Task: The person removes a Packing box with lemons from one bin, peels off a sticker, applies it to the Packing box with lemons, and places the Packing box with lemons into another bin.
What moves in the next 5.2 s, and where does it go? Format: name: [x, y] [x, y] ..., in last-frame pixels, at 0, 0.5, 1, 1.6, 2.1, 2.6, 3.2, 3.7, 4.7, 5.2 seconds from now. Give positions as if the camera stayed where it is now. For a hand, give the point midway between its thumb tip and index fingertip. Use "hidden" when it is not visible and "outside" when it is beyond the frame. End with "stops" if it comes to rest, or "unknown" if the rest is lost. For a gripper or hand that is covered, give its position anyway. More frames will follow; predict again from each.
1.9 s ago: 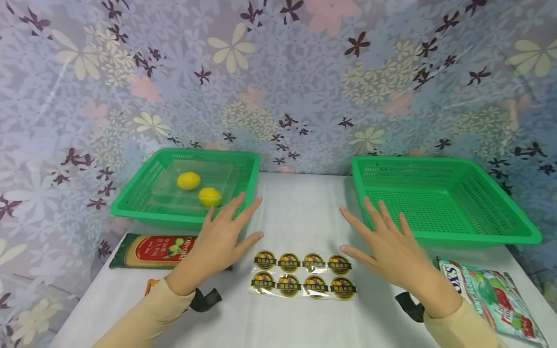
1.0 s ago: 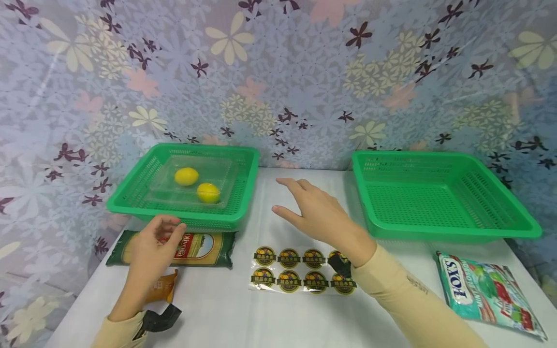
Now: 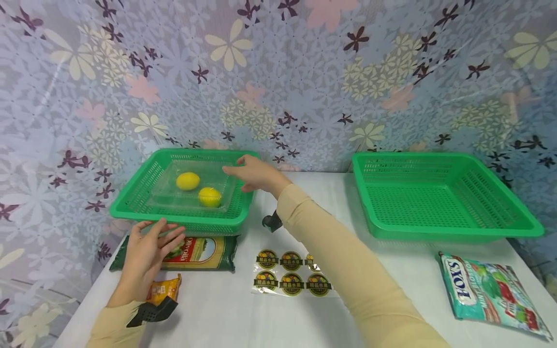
clear plastic box with lemons: [194, 186] [194, 186] [189, 184] [189, 185] [189, 185] [190, 175] [211, 170] [247, 171] [303, 184] [300, 193]
right hand: [238, 165] [237, 159] [233, 169] [234, 173] [234, 172] [237, 163] [261, 158] [295, 162] [346, 177] [339, 185]

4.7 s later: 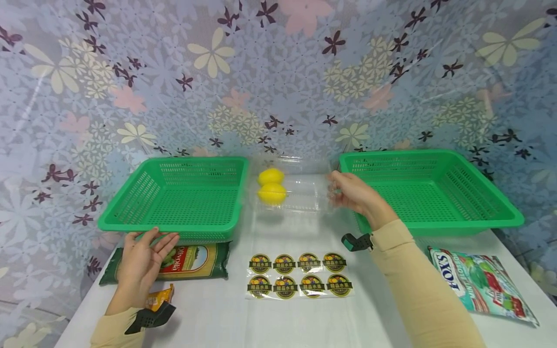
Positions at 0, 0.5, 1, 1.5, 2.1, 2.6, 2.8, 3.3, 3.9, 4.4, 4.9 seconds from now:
clear plastic box with lemons: [291, 185] [288, 194] [291, 194] [293, 200] stops
left hand: [159, 225] [160, 225] [159, 225] [158, 225] [158, 226] [159, 226] [159, 226] [160, 228] [207, 236] [243, 257] [250, 260]
right hand: [333, 177] [327, 185] [330, 187] [333, 184] [332, 184] [333, 183] [334, 182] [335, 180] [319, 195] [287, 249] [279, 262]

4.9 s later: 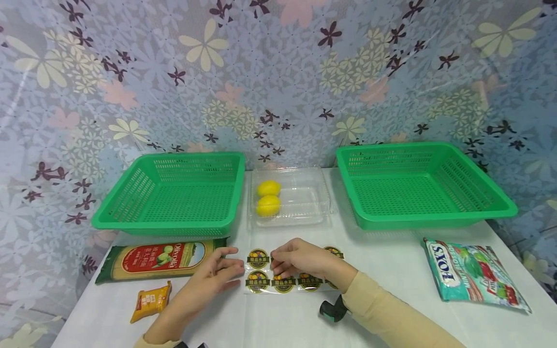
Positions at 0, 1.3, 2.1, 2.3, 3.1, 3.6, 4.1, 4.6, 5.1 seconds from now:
round black and gold sticker: [258, 259] [256, 261] [256, 260] [256, 261] [259, 250] [278, 209] [289, 188] stops
left hand: [248, 256] [245, 260] [252, 263] [255, 264] [254, 264] [254, 241] [276, 208] [281, 200] [286, 199]
right hand: [277, 257] [274, 263] [273, 261] [273, 261] [278, 249] [297, 211] [306, 189] stops

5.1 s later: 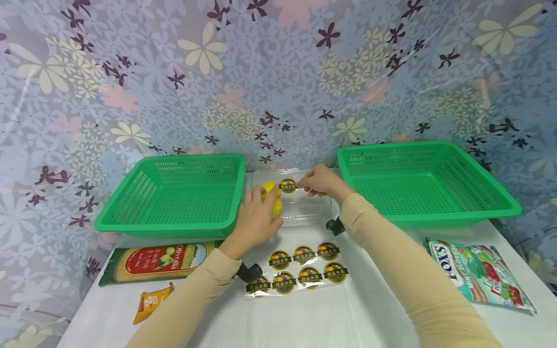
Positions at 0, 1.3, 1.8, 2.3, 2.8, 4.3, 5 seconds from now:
left hand: [287, 200] [289, 201] [286, 202] [288, 190] [288, 189] [288, 201] [272, 232]
right hand: [305, 187] [302, 185] [301, 187] [301, 189] [303, 192] [312, 193] [381, 206]

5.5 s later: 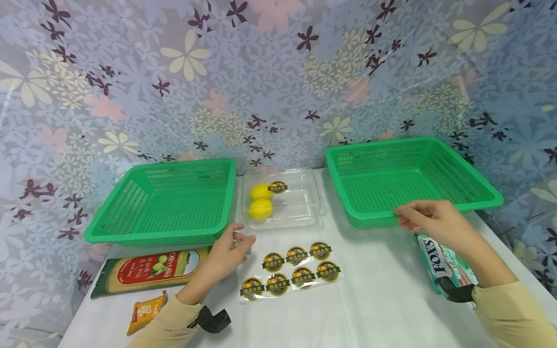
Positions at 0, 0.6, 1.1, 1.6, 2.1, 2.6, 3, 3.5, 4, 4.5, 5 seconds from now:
clear plastic box with lemons: [281, 198] [281, 198] [281, 198] [281, 198] [285, 196] [284, 194] [284, 192] [284, 186] [287, 175] [295, 168] [310, 159]
round black and gold sticker: [278, 187] [278, 187] [278, 187] [278, 187] [281, 184] [280, 182] [280, 181] [283, 173] [286, 162] [291, 155] [307, 146]
left hand: [257, 230] [253, 224] [255, 220] [256, 210] [259, 208] [259, 205] [260, 203] [260, 197] [257, 190] [261, 175] [276, 163]
right hand: [401, 210] [412, 218] [416, 216] stops

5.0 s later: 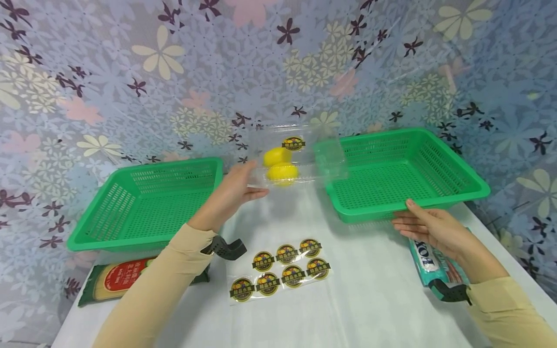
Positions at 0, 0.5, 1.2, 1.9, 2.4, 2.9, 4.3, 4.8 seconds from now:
clear plastic box with lemons: [298, 156] [320, 153] [344, 152] [369, 150] [390, 151] [399, 159] [396, 171] [392, 172]
round black and gold sticker: [293, 143] [316, 139] [341, 139] [363, 136] [384, 136] [395, 146] [392, 163] [388, 165]
left hand: [261, 162] [283, 156] [306, 152] [326, 151] [350, 147] [364, 157] [366, 174] [363, 180]

